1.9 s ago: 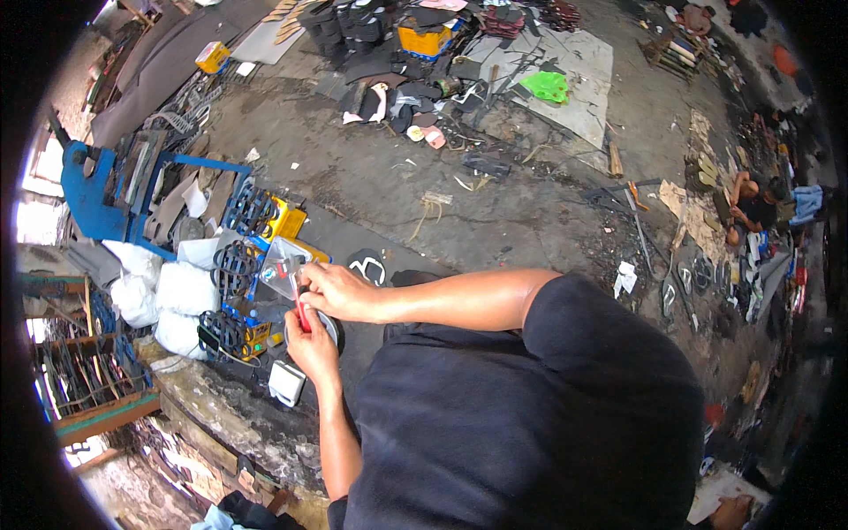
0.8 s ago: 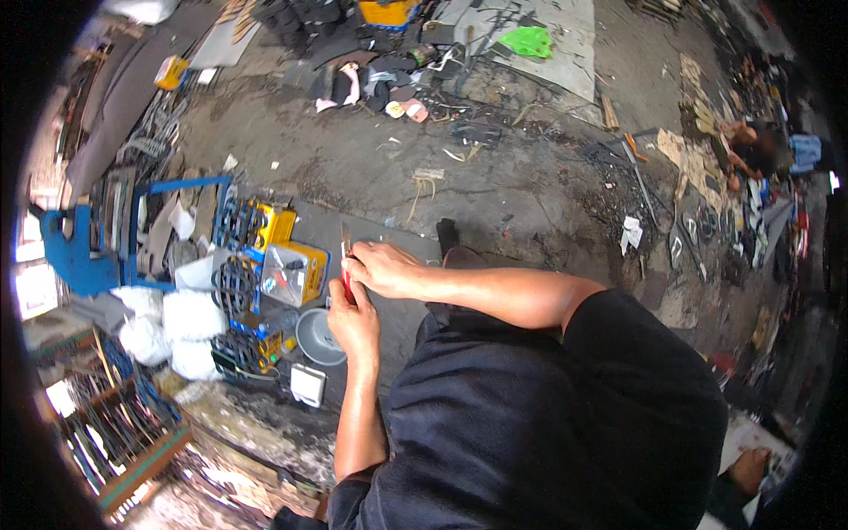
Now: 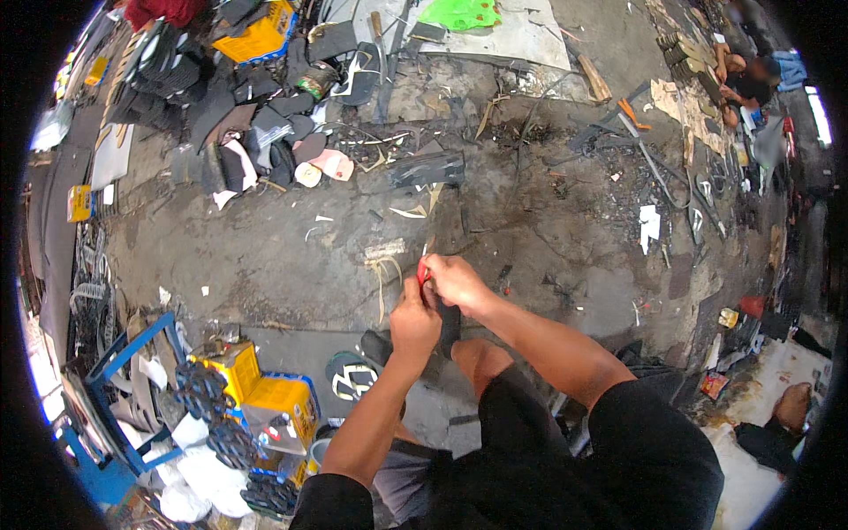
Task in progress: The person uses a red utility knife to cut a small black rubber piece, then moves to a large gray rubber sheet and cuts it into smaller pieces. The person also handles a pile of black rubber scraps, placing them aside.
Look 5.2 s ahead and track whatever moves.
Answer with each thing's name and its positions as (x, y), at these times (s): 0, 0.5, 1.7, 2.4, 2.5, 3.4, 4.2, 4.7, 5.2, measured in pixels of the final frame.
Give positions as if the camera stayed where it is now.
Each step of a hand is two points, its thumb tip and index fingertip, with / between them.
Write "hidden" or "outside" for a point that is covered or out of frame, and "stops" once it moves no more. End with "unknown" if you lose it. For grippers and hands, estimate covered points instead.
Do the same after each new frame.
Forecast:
red utility knife: (423, 272) (471, 222) (455, 216) (459, 212) (458, 210) (461, 208) (444, 232) (457, 227) (464, 216)
dark sharpening stone in black holder: (428, 170) (438, 171) (433, 215) (441, 218) (439, 218) (444, 219) stops
left hand: (429, 284)/(420, 286) (428, 185)/(418, 165) (421, 233)/(406, 207) (427, 235)/(414, 209) (427, 238)/(414, 210) (432, 237)/(419, 212) (401, 267)/(376, 253) stops
right hand: (429, 258)/(425, 278) (470, 198)/(471, 204) (451, 221)/(448, 209) (459, 223)/(453, 205) (458, 221)/(450, 203) (460, 213)/(457, 194) (444, 241)/(442, 224) (459, 230)/(459, 211) (455, 231)/(452, 213)

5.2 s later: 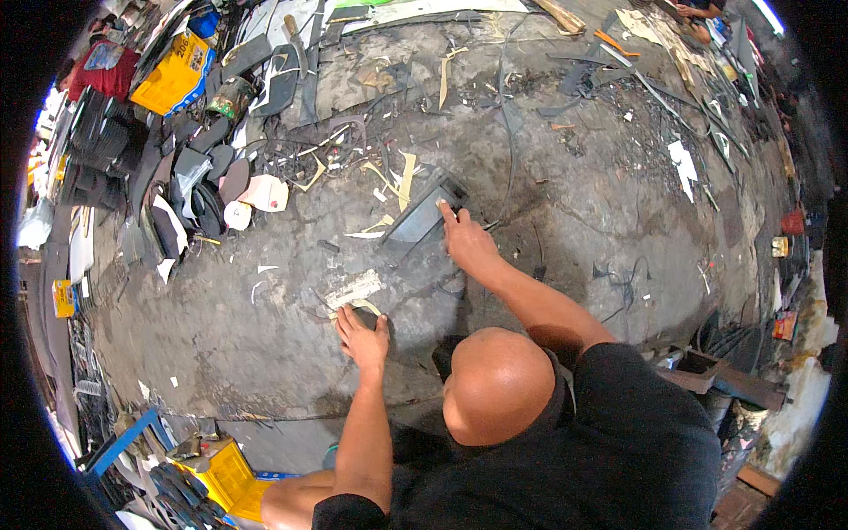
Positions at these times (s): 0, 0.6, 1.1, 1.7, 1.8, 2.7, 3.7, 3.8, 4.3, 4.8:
red utility knife: (454, 216) hidden hidden (450, 274) (456, 261) (460, 258) (449, 275) (456, 261) (462, 263) (434, 243)
right hand: (447, 240)/(437, 216) (447, 238)/(442, 211) (444, 223)/(446, 209) (429, 247)/(433, 252) (438, 235)/(440, 241) (438, 231)/(442, 242) (424, 246)/(429, 258) (434, 228)/(437, 241) (441, 228)/(445, 240) (438, 246)/(428, 219)

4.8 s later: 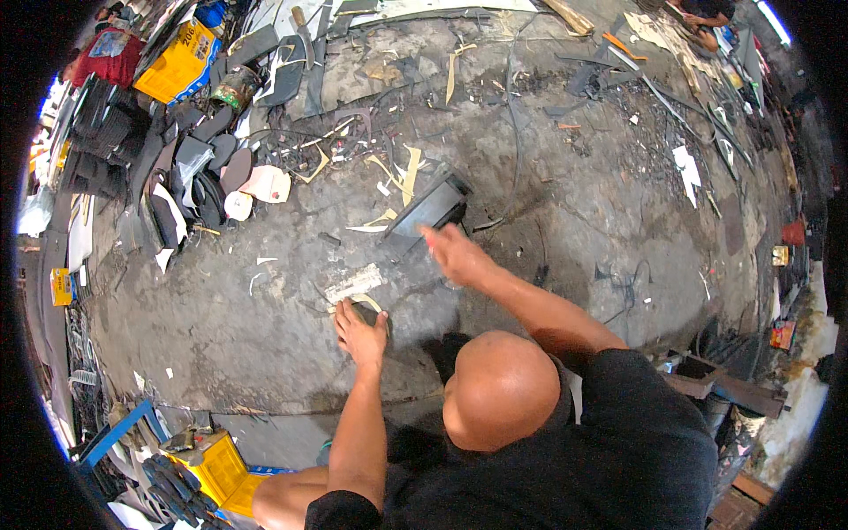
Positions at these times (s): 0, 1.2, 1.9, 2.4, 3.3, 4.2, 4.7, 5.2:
red utility knife: (435, 238) (456, 248) (442, 236) (442, 207) hidden hidden hidden hidden
right hand: (439, 241)/(430, 214) (447, 233)/(453, 229) (442, 250)/(432, 228) (453, 226)/(419, 197) unknown

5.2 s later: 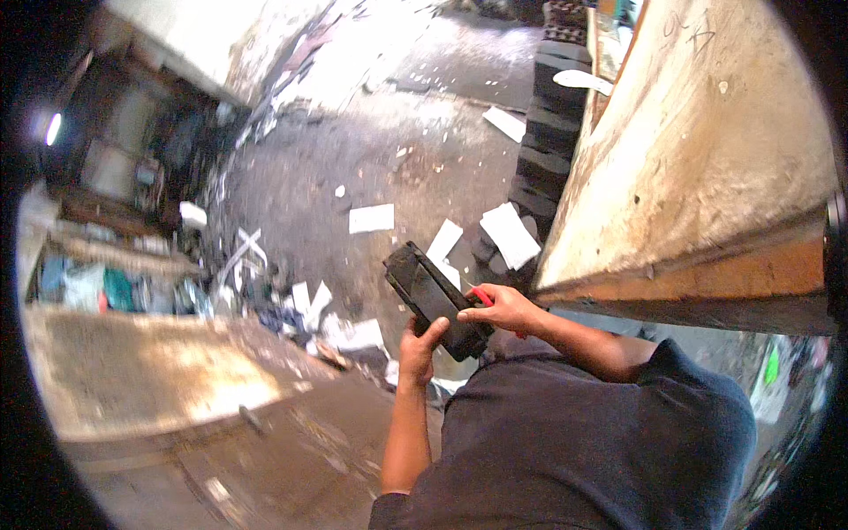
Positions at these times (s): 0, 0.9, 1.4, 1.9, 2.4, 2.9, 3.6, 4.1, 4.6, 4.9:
red utility knife: (482, 297) (422, 122) (480, 182) (499, 201) (456, 223) (428, 293) (374, 425) (462, 480) (527, 508) (650, 469)
dark sharpening stone in black holder: (433, 298) (405, 109) (468, 169) (493, 190) (492, 182) (492, 182) (492, 182) (492, 182) hidden hidden
left hand: (443, 321)/(434, 308) (394, 122)/(400, 125) (423, 144)/(419, 146) (363, 163)/(355, 156) (376, 131)/(377, 125) (348, 136)/(361, 135) (422, 184)/(430, 178) (524, 322)/(538, 311) (630, 365)/(633, 349) (645, 304)/(640, 300)
right hand: (461, 316)/(473, 300) (396, 109)/(409, 122) (464, 167)/(480, 187) (489, 193)/(504, 204) (448, 217)/(455, 223) (342, 293)/(340, 303) (385, 416)/(381, 421) (372, 406)/(363, 405) (539, 498)/(536, 498) (662, 455)/(659, 457)

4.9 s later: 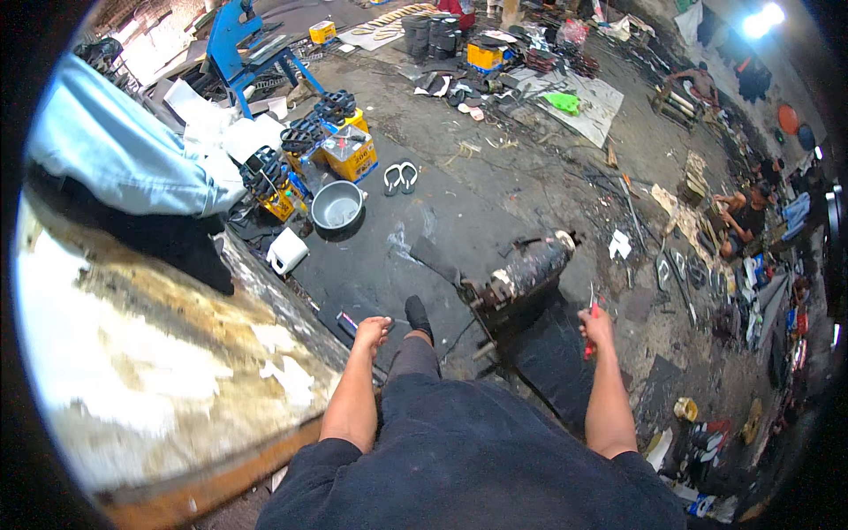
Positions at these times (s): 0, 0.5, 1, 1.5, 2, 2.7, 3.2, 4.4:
red utility knife: (591, 329) (551, 305) (547, 182) (496, 89) (477, 107) (508, 107) (468, 65) (384, 24)
left hand: (391, 319)/(388, 320) (328, 279)/(320, 283) (364, 173)/(355, 179) (343, 168)/(339, 170) (332, 130)/(328, 135) (370, 105)/(367, 112) (359, 107)/(352, 116) (319, 46)/(315, 53)
right hand: (580, 312)/(583, 314) (539, 294)/(539, 297) (538, 177)/(536, 181) (486, 86)/(488, 89) (465, 106)/(469, 109) (496, 105)/(500, 110) (459, 65)/(463, 68) (378, 26)/(380, 27)

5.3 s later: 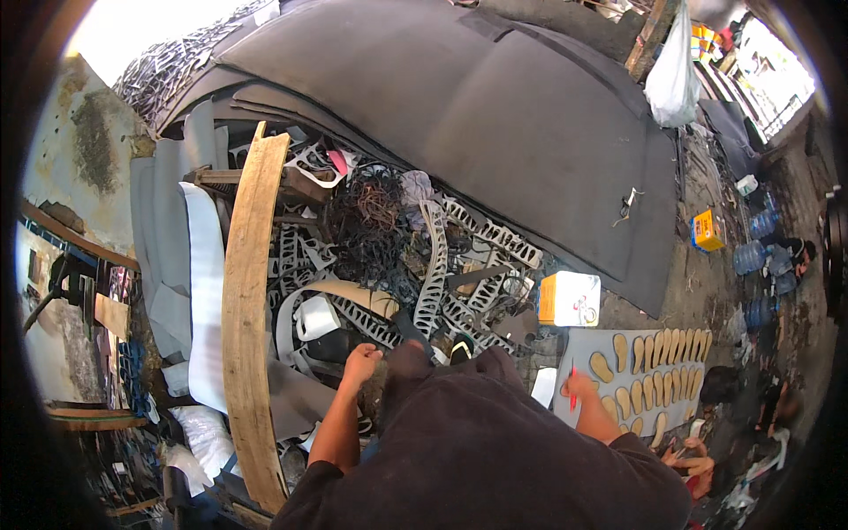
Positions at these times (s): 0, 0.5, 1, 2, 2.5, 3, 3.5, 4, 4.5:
red utility knife: (574, 388) (539, 261) (533, 277) (598, 125) (526, 98) (537, 165) (549, 171) (589, 113) (619, 22)
large gray rubber sheet: (457, 117) (457, 117) (451, 99) (442, 25) (508, 34) (560, 75) (545, 58) (463, 27) outside
left hand: (379, 352)/(372, 347) (400, 195)/(396, 200) (423, 170)/(416, 177) (446, 76)/(449, 92) (449, 89)/(454, 113) (495, 121)/(495, 129) (500, 111)/(499, 118) (514, 77)/(504, 84) (401, 9)/outside
right hand: (566, 388)/(570, 392) (528, 247)/(533, 252) (522, 270)/(527, 277) (603, 103)/(606, 111) (517, 86)/(516, 102) (532, 142)/(526, 158) (560, 136)/(544, 155) (587, 89)/(591, 97) (623, 2)/(621, 8)

